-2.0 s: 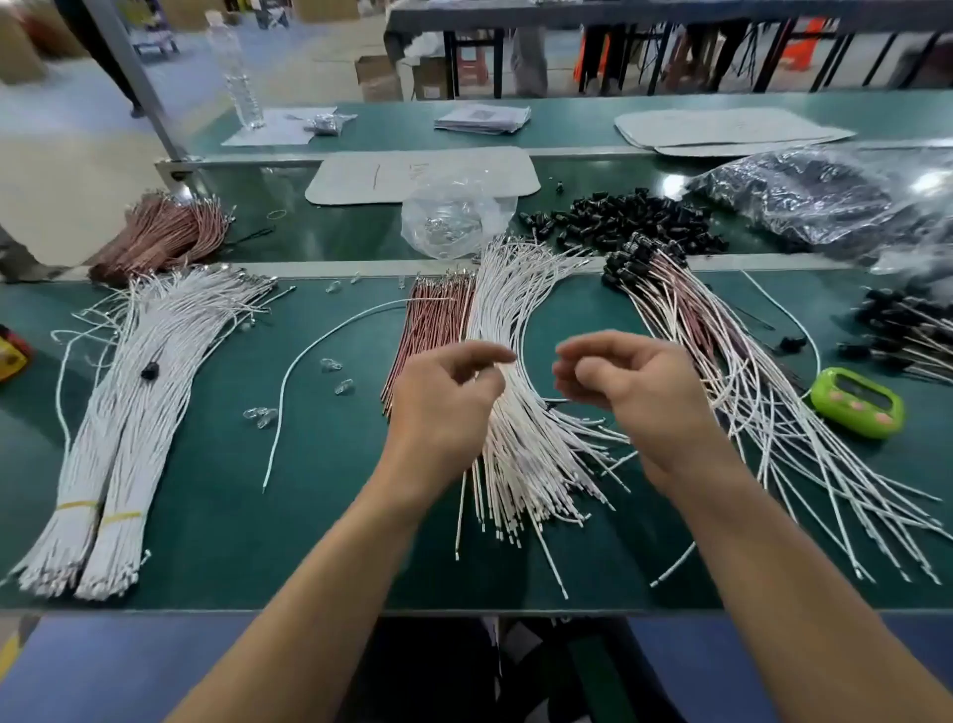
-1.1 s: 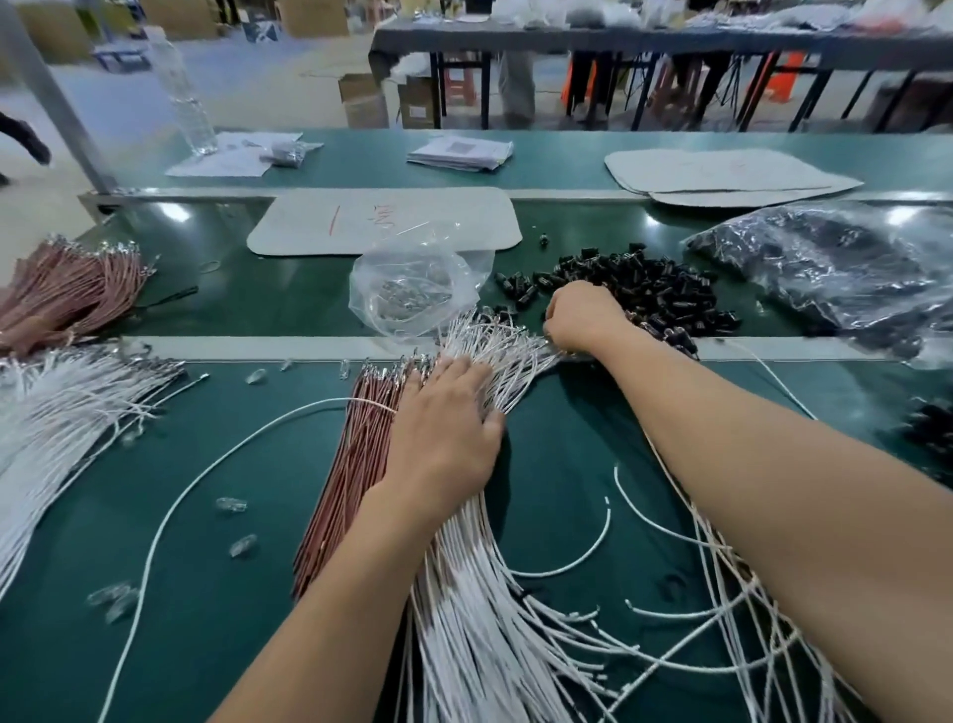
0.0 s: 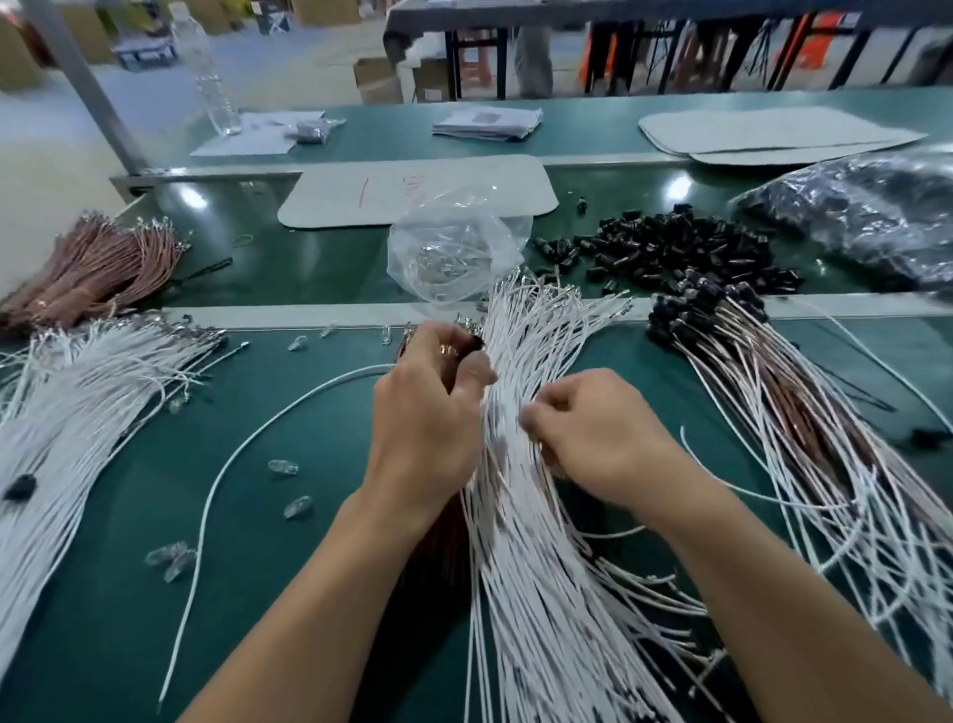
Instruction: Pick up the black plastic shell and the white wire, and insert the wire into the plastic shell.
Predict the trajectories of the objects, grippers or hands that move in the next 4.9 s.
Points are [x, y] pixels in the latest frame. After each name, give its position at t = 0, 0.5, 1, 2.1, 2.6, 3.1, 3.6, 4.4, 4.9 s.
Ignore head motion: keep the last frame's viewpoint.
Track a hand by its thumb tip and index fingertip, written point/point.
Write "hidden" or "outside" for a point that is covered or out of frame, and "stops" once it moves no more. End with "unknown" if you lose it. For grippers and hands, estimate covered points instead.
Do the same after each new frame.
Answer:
black plastic shell: [466, 347] [522, 373] [543, 369] [516, 367] [523, 381] [663, 314] [675, 312] [542, 376] [525, 376]
white wire: [533, 425] [696, 285] [723, 301] [743, 302] [723, 329] [718, 306] [522, 318] [381, 404] [368, 419]
left hand: [482, 351]/[479, 351] [532, 377]/[536, 381] [546, 380]/[554, 371] [534, 377]/[532, 342] [553, 393]/[545, 357] [450, 343]/[448, 325] [331, 322]/[328, 320] [540, 387]/[543, 345] [534, 390]/[537, 359]
right hand: [526, 410]/[546, 448] [674, 294]/[684, 287] [564, 349]/[565, 355] [627, 300]/[624, 321] [531, 370]/[537, 369] [680, 301]/[681, 302] [695, 302]/[687, 306] [547, 352]/[560, 362] [543, 383]/[540, 367]

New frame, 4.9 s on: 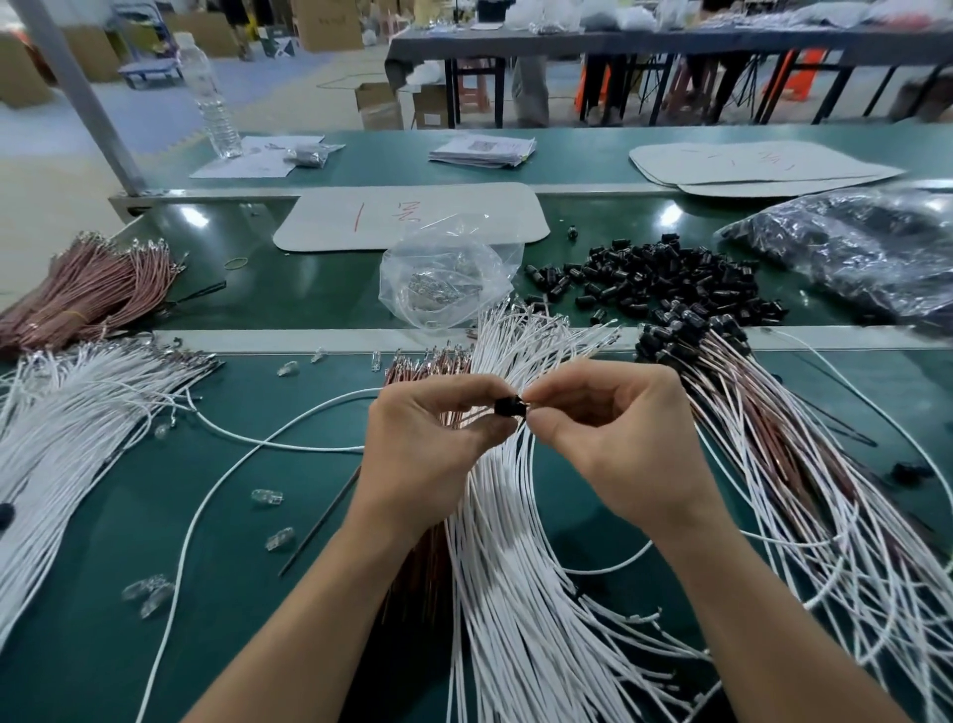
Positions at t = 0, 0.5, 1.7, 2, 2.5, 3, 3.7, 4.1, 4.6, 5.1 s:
black plastic shell: [509, 407] [509, 411] [351, 335] [380, 352] [462, 395] [489, 399] [486, 403] [489, 404] [476, 372] [472, 375]
white wire: [351, 449] [350, 463] [244, 506] [258, 503] [311, 484] [336, 468] [330, 472] [331, 470] [319, 487] [312, 510]
reddish-brown wire: hidden hidden [406, 467] [511, 387] [645, 329] [668, 344] [655, 356] [648, 373] [489, 274] [436, 289]
left hand: [518, 421]/[520, 391] [519, 421]/[518, 390] [374, 353]/[352, 339] [400, 366]/[383, 351] [474, 411]/[476, 389] [503, 416]/[503, 390] [504, 415]/[504, 399] [498, 414]/[499, 389] [502, 394]/[487, 378] [501, 401]/[488, 380]
right hand: [526, 415]/[523, 399] [521, 405]/[526, 406] [411, 462]/[437, 474] [505, 402]/[492, 399] [553, 355]/[555, 353] [558, 357]/[563, 359] [531, 381]/[537, 382] [511, 391]/[516, 393] [472, 415]/[476, 397] [463, 414]/[479, 368]

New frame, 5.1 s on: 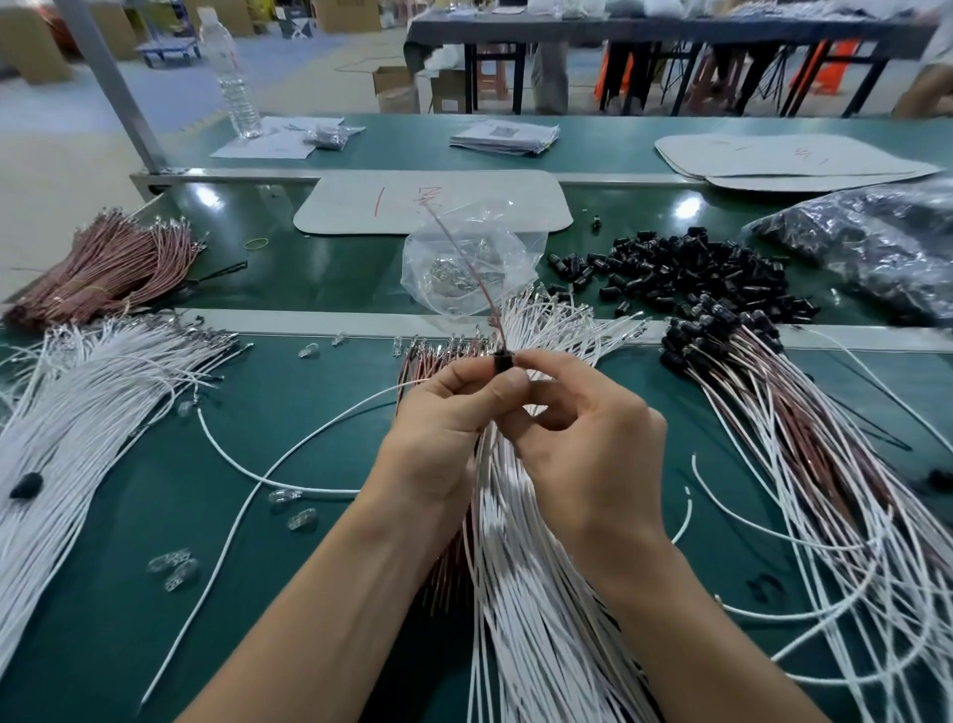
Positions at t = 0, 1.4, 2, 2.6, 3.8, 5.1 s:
black plastic shell: [503, 361] [527, 393] [504, 365] [476, 349] [536, 374] [514, 387]
white wire: [340, 492] [319, 495] [322, 499] [307, 498] [345, 500] [318, 521]
reddish-brown wire: [469, 271] [591, 317] [522, 272] [528, 400] [546, 432] [546, 477]
left hand: [534, 389]/[518, 367] [542, 414]/[533, 384] [531, 384]/[515, 368] [515, 368]/[483, 346] [539, 371]/[540, 366] [505, 360]/[518, 358]
right hand: [491, 401]/[508, 355] [539, 357]/[540, 363] [498, 408]/[506, 374] [562, 418]/[545, 409] [516, 396]/[517, 412] [506, 409]/[495, 438]

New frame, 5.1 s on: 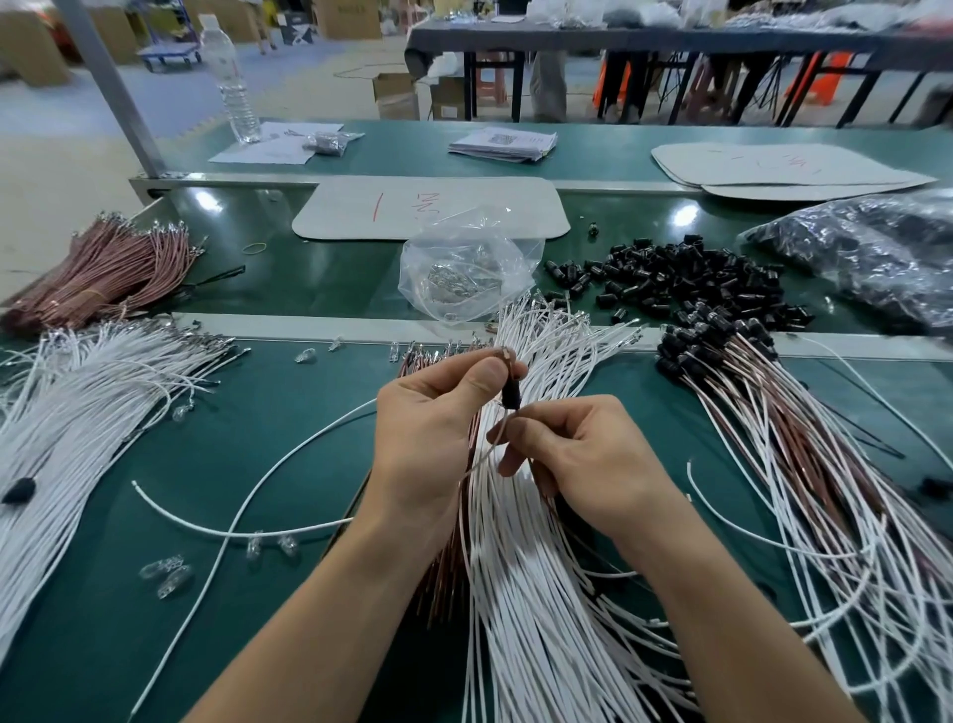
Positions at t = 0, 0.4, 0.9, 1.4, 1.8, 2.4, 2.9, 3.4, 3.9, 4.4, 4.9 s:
black plastic shell: [511, 394] [511, 397] [505, 400] [431, 396] [416, 395] [504, 445] [510, 452] [507, 445] [504, 458] [503, 462] [505, 453]
white wire: [313, 528] [312, 527] [299, 534] [240, 573] [237, 583] [291, 534] [306, 538] [303, 546] [297, 545] [294, 556] [297, 549]
reddish-brown wire: [542, 484] [543, 483] [544, 488] [500, 489] [478, 493] [502, 525] [523, 553] [522, 554] [524, 573] [522, 580] [520, 570]
small clear bulb: hidden hidden hidden hidden hidden [544, 374] [551, 391] [535, 401] [532, 409] [525, 416] [533, 402]
left hand: [502, 367]/[515, 365] [526, 370]/[515, 366] [517, 364]/[519, 376] [430, 360]/[428, 353] [417, 362]/[416, 360] [533, 403]/[535, 395] [526, 412]/[535, 407] [522, 402]/[529, 408] [534, 413]/[537, 396] [534, 417]/[545, 390] [523, 409]/[542, 393]
right hand: [502, 416]/[492, 444] [506, 415]/[496, 435] [504, 425]/[490, 455] [409, 323]/[409, 323] [395, 352]/[383, 350] [533, 373]/[544, 373] [546, 393]/[552, 376] [538, 406]/[540, 396] [536, 408]/[530, 391] [529, 413]/[521, 403] [530, 404]/[531, 391]

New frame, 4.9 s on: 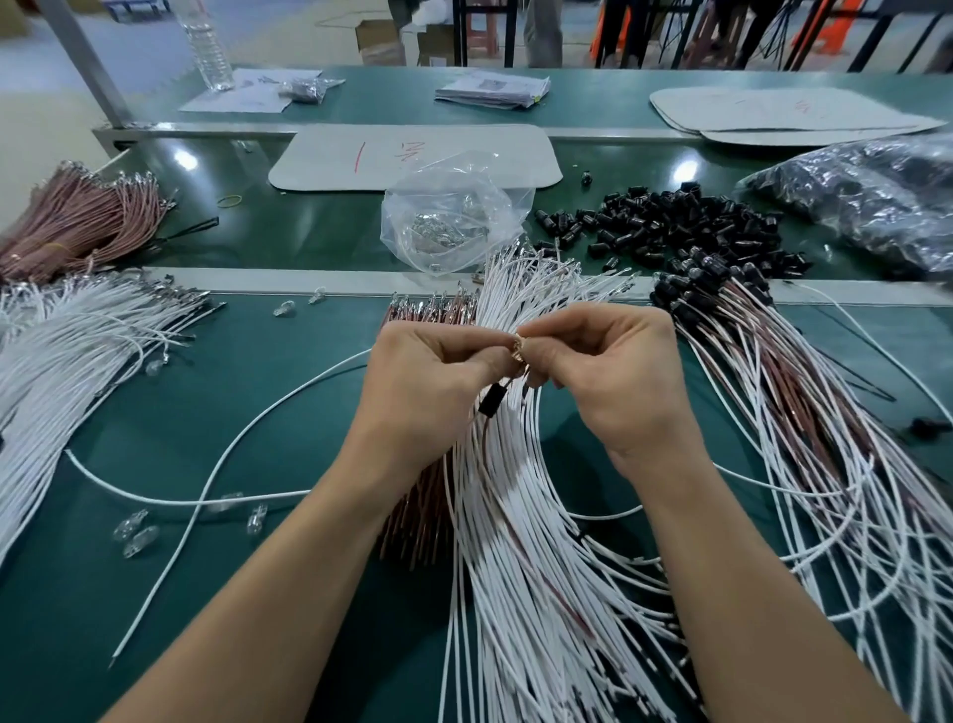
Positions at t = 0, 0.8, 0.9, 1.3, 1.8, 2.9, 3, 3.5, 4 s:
black plastic shell: [491, 400] [491, 416] [491, 417] [491, 412] [493, 419] [491, 398] [497, 390] [492, 398] [489, 410]
white wire: [277, 496] [281, 509] [281, 510] [274, 511] [279, 513] [272, 515] [268, 519] [263, 525] [236, 537]
reddish-brown wire: [506, 514] [508, 534] [509, 534] [507, 527] [503, 530] [498, 509] [505, 505] [505, 514] [512, 518]
left hand: [510, 355]/[528, 337] [511, 366]/[520, 355] [514, 370]/[526, 360] [518, 366]/[516, 360] [524, 372]/[520, 360] [513, 347]/[512, 338] [508, 341]/[508, 335] [509, 354]/[511, 342] [499, 370]/[504, 360]
right hand: [518, 350]/[518, 336] [517, 354]/[519, 346] [515, 353]/[518, 343] [510, 358]/[518, 346] [510, 356]/[516, 342] [492, 369]/[499, 359] [501, 361]/[509, 348] [496, 359]/[503, 355] [499, 367]/[507, 311]

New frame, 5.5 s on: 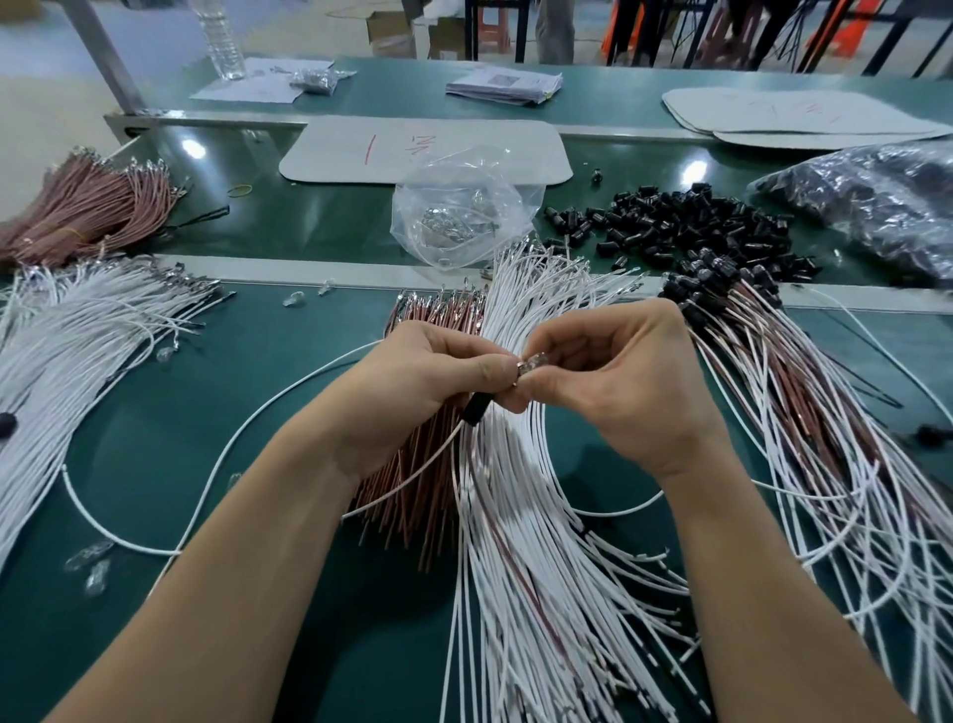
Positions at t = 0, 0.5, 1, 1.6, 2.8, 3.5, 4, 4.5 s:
black plastic shell: [476, 407] [480, 415] [482, 406] [480, 384] [481, 431] [501, 384] [514, 352] [520, 354]
white wire: [179, 553] [189, 553] [204, 543] [262, 528] [200, 558] [216, 518] [220, 488] [221, 496]
reddish-brown wire: [488, 514] [490, 520] [490, 514] [484, 498] [495, 524] [485, 489] [467, 444] [461, 451]
small clear bulb: [532, 364] [537, 367] [532, 352] [512, 338] [526, 362] [560, 332] [571, 320] [554, 338]
left hand: [526, 376]/[533, 382] [527, 374]/[532, 401] [520, 359]/[532, 380] [510, 332]/[517, 328] [505, 393]/[519, 393] [521, 372]/[529, 347] [496, 362]/[524, 351] [503, 353]/[534, 352]
right hand: [512, 381]/[522, 359] [518, 389]/[523, 367] [537, 379]/[532, 343] [506, 350]/[518, 343] [510, 399]/[509, 354] [534, 356]/[543, 337] [543, 340]/[555, 320] [532, 365]/[540, 327]

